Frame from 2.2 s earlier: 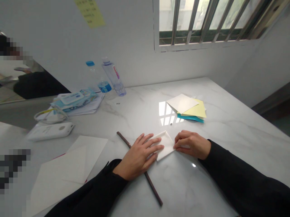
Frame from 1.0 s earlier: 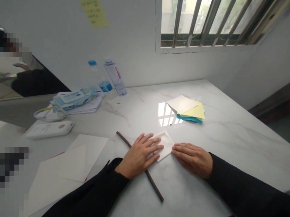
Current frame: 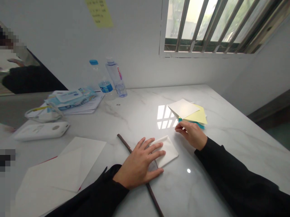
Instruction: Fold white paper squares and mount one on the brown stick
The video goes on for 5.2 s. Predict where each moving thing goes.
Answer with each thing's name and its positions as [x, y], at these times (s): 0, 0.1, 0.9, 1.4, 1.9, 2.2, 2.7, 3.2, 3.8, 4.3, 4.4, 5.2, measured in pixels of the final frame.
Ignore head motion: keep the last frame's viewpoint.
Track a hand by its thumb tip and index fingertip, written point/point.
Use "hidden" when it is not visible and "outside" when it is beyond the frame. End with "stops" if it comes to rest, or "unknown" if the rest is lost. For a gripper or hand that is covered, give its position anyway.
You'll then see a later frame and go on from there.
small metal pin: [175, 129] [177, 132] hidden hidden hidden hidden hidden hidden [167, 148] stops
right hand: [177, 129]/[177, 131] [178, 130]/[179, 133] [166, 144]/[163, 143] [167, 145]/[166, 145] [168, 148]/[166, 150] [166, 149]/[165, 152] [166, 147]/[164, 150] [167, 147]/[165, 150] [171, 147]/[169, 146] [170, 147]/[165, 147] [169, 149]/[164, 148] [166, 148]/[165, 148]

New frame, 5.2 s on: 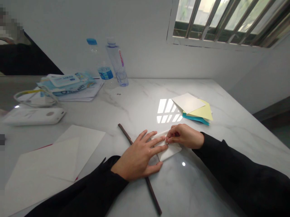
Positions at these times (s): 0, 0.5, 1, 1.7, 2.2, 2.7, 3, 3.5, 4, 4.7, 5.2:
folded white paper square: [167, 145] [166, 146] [165, 145] [165, 145] [165, 145] [165, 145] [165, 146] [165, 146] [165, 145] [163, 141] [162, 137]
left hand: [162, 163]/[169, 150] [162, 163]/[169, 150] [163, 164]/[169, 150] [163, 164]/[169, 150] [163, 163]/[169, 150] [163, 163]/[169, 150] [162, 163]/[168, 149] [163, 166]/[168, 151] [159, 141]/[157, 136] [162, 137]/[164, 135] [165, 137]/[165, 131]
right hand: [168, 142]/[167, 143] [167, 143]/[166, 144] [167, 142]/[168, 143] [166, 142]/[167, 143] [166, 142]/[167, 143] [167, 142]/[168, 143] [167, 142]/[167, 143] [167, 142]/[167, 143] [167, 142]/[167, 145] [164, 138]/[164, 140] [166, 134]/[165, 137]

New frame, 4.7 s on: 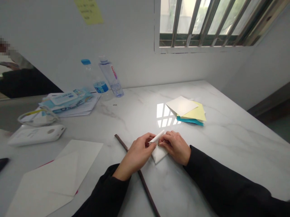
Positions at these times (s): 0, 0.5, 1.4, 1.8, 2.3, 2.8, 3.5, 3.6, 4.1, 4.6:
folded white paper square: [159, 147] [158, 143] [158, 142] [158, 142] [158, 142] [160, 139] [163, 145] [165, 145] [169, 143] [169, 144]
left hand: [157, 143]/[160, 141] [159, 143]/[160, 137] [160, 141]/[159, 135] [159, 141]/[160, 136] [161, 141]/[160, 135] [150, 130]/[158, 132] [165, 146]/[163, 137] [166, 145]/[164, 138] [166, 146]/[169, 141] [166, 146]/[169, 141]
right hand: [161, 143]/[161, 145] [161, 140]/[161, 142] [162, 139]/[163, 142] [161, 138]/[162, 142] [162, 138]/[162, 142] [164, 136]/[162, 139] [164, 140]/[163, 144] [165, 141]/[164, 144] [167, 142]/[164, 146] [167, 144]/[165, 147]

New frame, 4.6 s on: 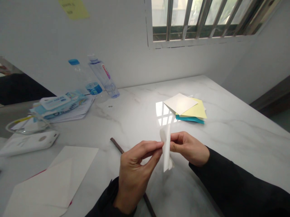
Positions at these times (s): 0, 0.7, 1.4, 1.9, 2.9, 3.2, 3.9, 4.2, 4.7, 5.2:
folded white paper square: [166, 148] [167, 149] [168, 149] [160, 149] [162, 130] [168, 124] [170, 124] [168, 126] [157, 128] [162, 130]
brown stick: [138, 179] [138, 179] [138, 179] [138, 179] [138, 179] [135, 177] [152, 166] [153, 168] [143, 168] [137, 169]
small metal pin: hidden hidden hidden [162, 147] hidden hidden hidden hidden hidden [162, 129]
left hand: [163, 151]/[166, 145] [164, 152]/[167, 146] [164, 152]/[167, 146] [164, 150]/[162, 137] [145, 136]/[144, 126] [120, 187]/[142, 168] [160, 143]/[160, 139] [156, 143]/[157, 148] [138, 138]/[151, 137] [144, 139]/[142, 134]
right hand: [164, 148]/[163, 150] [164, 149]/[162, 151] [164, 148]/[163, 150] [161, 148]/[162, 129] [165, 133]/[162, 130] [172, 124]/[169, 121] [173, 124]/[170, 119] [170, 127]/[168, 122] [157, 149]/[150, 144] [168, 127]/[170, 117]

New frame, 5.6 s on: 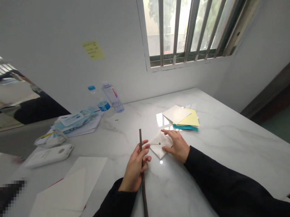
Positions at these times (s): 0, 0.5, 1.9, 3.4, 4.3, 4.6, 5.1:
folded white paper square: [160, 145] [161, 149] [157, 152] [159, 153] [160, 153] [159, 157] [159, 158]
small metal pin: [159, 143] [161, 148] [155, 151] [156, 155] [158, 154] [157, 156] [157, 158]
left hand: [149, 148]/[147, 141] [151, 147]/[145, 143] [148, 146]/[148, 145] [154, 149]/[152, 148] [155, 154]/[152, 143] [158, 155]/[151, 143] [156, 157]/[151, 144]
right hand: [165, 146]/[161, 130] [165, 142]/[163, 134] [166, 151]/[163, 145] [164, 146]/[171, 146] [166, 144]/[174, 146] [164, 150]/[173, 151] [165, 151]/[174, 152]

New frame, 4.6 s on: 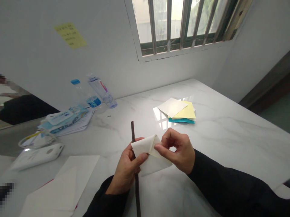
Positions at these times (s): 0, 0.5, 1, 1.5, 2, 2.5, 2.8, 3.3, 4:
folded white paper square: [150, 155] [150, 156] [148, 157] [154, 143] [154, 144] [154, 144] [154, 144] [153, 144] [155, 145]
brown stick: [136, 171] [137, 171] [137, 170] [127, 170] [128, 156] stops
small metal pin: [148, 154] [147, 157] [147, 158] [151, 144] [151, 145] [150, 145] [151, 145] [151, 144] hidden
left hand: [149, 153]/[143, 140] [146, 156]/[143, 141] [146, 157]/[143, 140] [137, 141]/[131, 133] [148, 144]/[143, 132] [145, 144]/[138, 137] [153, 148]/[151, 146] [152, 146]/[150, 145] [153, 147]/[147, 146]
right hand: [155, 148]/[165, 148] [155, 149]/[165, 150] [153, 157]/[152, 144] [158, 143]/[159, 135] [157, 143]/[157, 140] [157, 142]/[159, 140] [156, 144]/[159, 142] [155, 144]/[156, 143] [159, 145]/[157, 143]

